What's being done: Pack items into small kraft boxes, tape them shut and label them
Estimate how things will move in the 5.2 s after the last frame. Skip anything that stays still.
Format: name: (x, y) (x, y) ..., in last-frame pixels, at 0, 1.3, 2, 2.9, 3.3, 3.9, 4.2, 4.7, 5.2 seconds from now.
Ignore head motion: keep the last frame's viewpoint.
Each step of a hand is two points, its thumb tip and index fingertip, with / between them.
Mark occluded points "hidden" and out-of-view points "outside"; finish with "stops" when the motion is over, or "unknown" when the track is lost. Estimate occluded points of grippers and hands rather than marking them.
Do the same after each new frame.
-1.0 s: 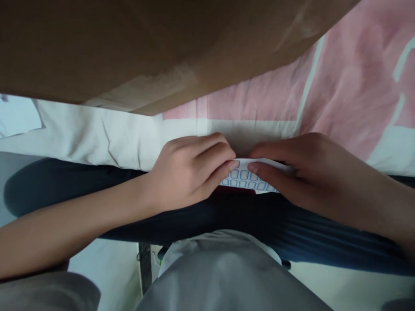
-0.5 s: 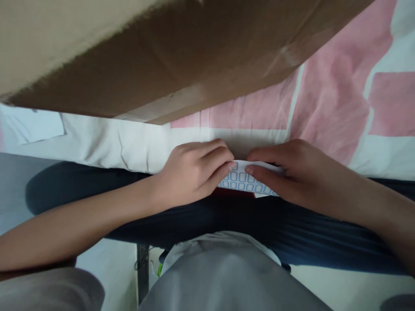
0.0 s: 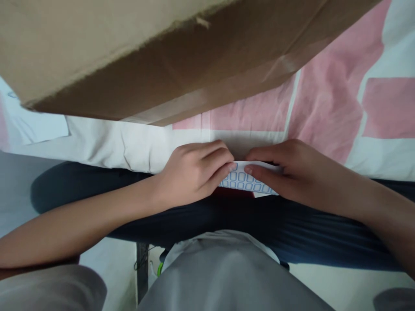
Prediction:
right hand: (248, 170)/(261, 181) (248, 171)/(265, 181) (249, 169)/(264, 179) (250, 172)/(258, 179) (250, 173)/(258, 178) (250, 172)/(257, 179) (251, 172)/(252, 176) (253, 172)/(247, 174) (249, 171)/(251, 179)

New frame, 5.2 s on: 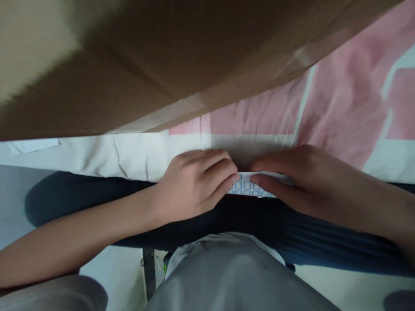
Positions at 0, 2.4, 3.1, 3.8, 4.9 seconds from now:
sheet of blue-bordered labels: (252, 185) (245, 184) (248, 168) (243, 175) hidden
right hand: (255, 180)/(257, 187) (257, 188)/(247, 179) (271, 166)/(263, 167) (252, 179)/(243, 183) unknown

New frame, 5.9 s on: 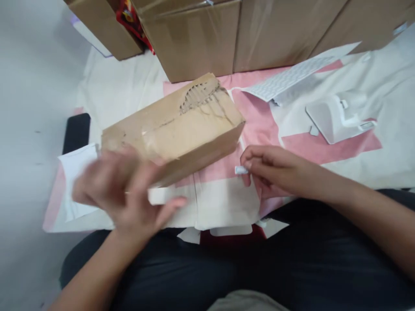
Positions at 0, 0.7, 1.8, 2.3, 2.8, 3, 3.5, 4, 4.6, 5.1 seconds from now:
small kraft box with torn patch: (174, 134) (171, 130) outside outside stops
left hand: (187, 193)/(184, 165) (148, 176)/(147, 142) unknown
right hand: (241, 166)/(247, 173) (225, 143)/(232, 130) outside (386, 78)/(396, 70) (365, 126)/(379, 118) (363, 139)/(377, 131) outside outside/(414, 210) (169, 112)/(157, 98) (140, 64)/(135, 64)

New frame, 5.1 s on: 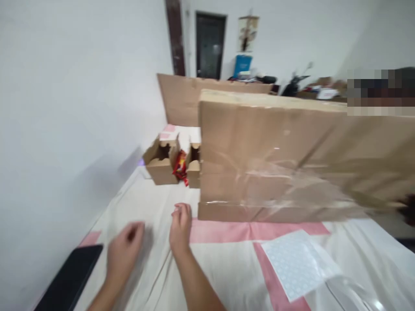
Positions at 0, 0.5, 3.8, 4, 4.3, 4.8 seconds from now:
small kraft box: (162, 162) (162, 162) hidden hidden hidden outside
purple tissue pack: (143, 166) (145, 162) hidden outside hidden outside
left hand: (145, 224)/(143, 225) (141, 171)/(140, 168) unknown
right hand: (178, 209)/(174, 208) (168, 212)/(166, 204) outside outside unknown

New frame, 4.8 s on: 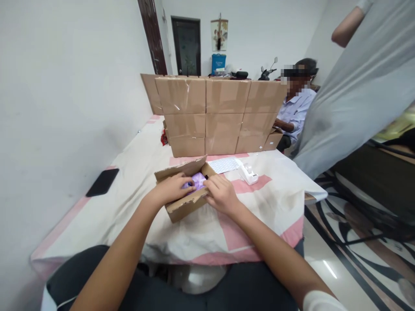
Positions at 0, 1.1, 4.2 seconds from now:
small kraft box: (187, 192) (198, 184) hidden
left hand: (195, 187)/(194, 187) (194, 198)/(198, 177) unknown
right hand: (203, 191)/(202, 188) (245, 159)/(245, 165) (136, 189)/(117, 194)

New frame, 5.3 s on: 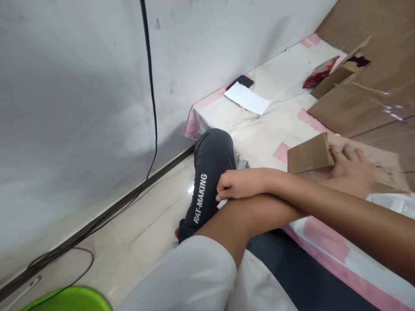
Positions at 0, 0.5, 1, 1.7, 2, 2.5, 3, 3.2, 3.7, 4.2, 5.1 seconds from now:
small kraft box: (337, 160) (338, 162) (338, 165) (336, 149) stops
strip of clear tape: hidden hidden hidden hidden hidden hidden hidden outside outside (412, 238) outside
right hand: (215, 202)/(230, 205) (284, 103)/(283, 85) outside outside/(402, 226) outside/(405, 230) outside/(411, 228) outside outside outside outside outside

